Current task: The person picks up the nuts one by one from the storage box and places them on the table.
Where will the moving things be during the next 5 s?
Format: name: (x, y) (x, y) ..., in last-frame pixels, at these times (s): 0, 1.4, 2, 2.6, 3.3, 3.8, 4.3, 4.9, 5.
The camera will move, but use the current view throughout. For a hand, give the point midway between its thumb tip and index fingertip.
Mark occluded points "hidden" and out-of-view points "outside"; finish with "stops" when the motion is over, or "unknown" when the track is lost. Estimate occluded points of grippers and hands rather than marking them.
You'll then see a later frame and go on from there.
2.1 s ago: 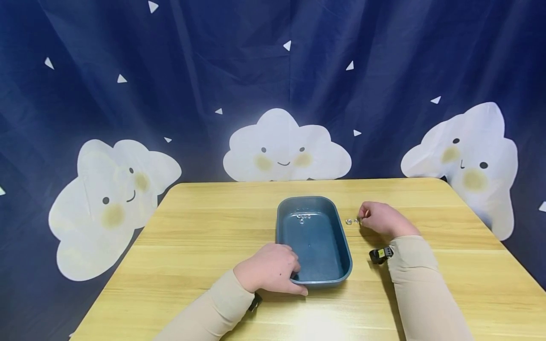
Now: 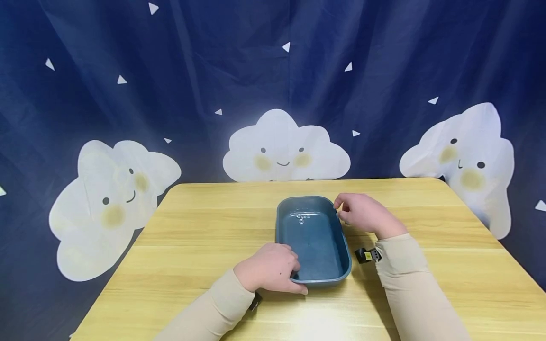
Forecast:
right hand: (337, 211) (309, 217) (302, 222) (300, 224) (301, 227) (305, 230) (306, 235) stops

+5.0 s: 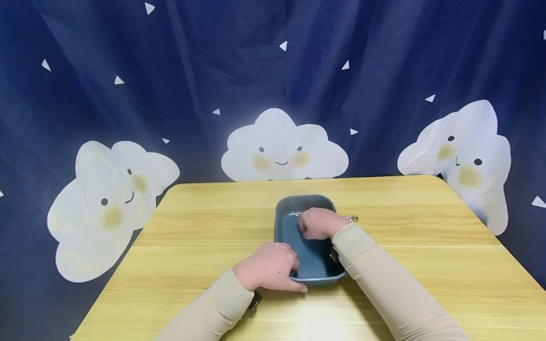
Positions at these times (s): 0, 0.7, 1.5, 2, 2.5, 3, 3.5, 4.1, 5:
small silver nut: (303, 230) (302, 229) (303, 223) (309, 217) (326, 214) (341, 213) (353, 212) (359, 217) (359, 218)
right hand: (307, 233) (304, 232) (305, 225) (310, 218) (326, 216) (342, 212) (353, 212) (360, 219) (359, 219)

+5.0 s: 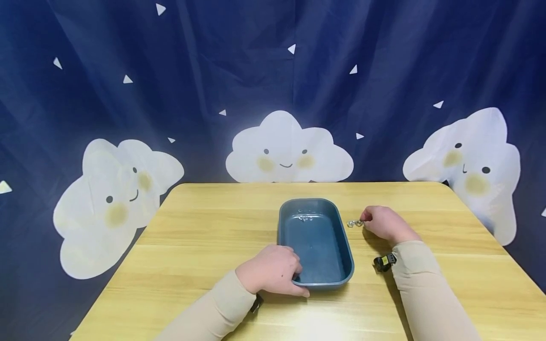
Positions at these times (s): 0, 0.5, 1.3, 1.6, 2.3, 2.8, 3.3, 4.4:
right hand: (363, 224) (359, 219) (346, 216) (338, 216) (320, 213) (308, 214) (307, 221) (312, 226)

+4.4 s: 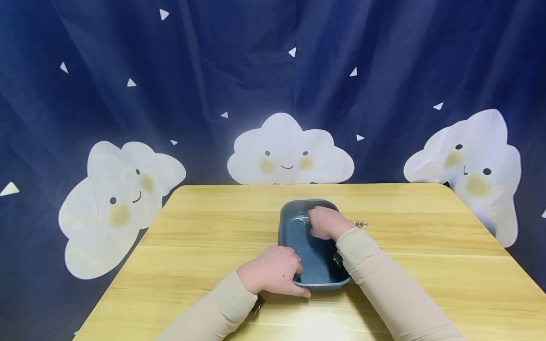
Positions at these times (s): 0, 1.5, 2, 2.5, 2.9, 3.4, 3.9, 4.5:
small silver nut: (311, 224) (309, 230) (308, 231) (307, 229) (312, 226) (326, 224) (340, 222) (355, 222)
right hand: (313, 227) (314, 235) (312, 237) (310, 231) (314, 229) (326, 226) (341, 224) (355, 224)

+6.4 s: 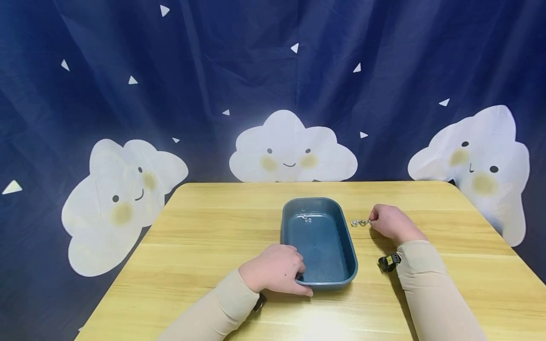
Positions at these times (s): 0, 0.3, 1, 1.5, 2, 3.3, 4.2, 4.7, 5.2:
right hand: (373, 223) (374, 224) (367, 217) (355, 216) (337, 218) (306, 221) (314, 229) stops

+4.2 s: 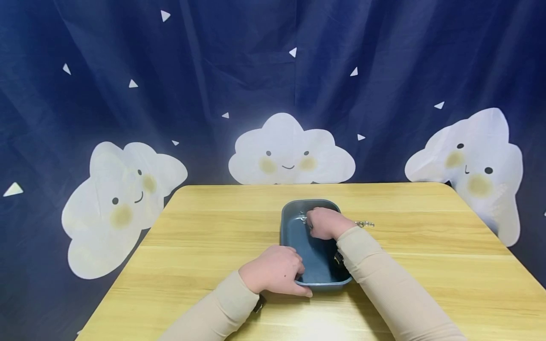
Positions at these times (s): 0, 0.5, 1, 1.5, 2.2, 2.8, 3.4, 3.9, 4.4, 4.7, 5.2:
small silver nut: (309, 224) (310, 225) (310, 226) (311, 228) (306, 227) (311, 221) (324, 215) (340, 215) (356, 221) (356, 226) (352, 231)
right hand: (313, 230) (316, 233) (316, 233) (316, 232) (308, 228) (312, 223) (323, 215) (342, 215) (357, 223) (358, 227) (355, 232)

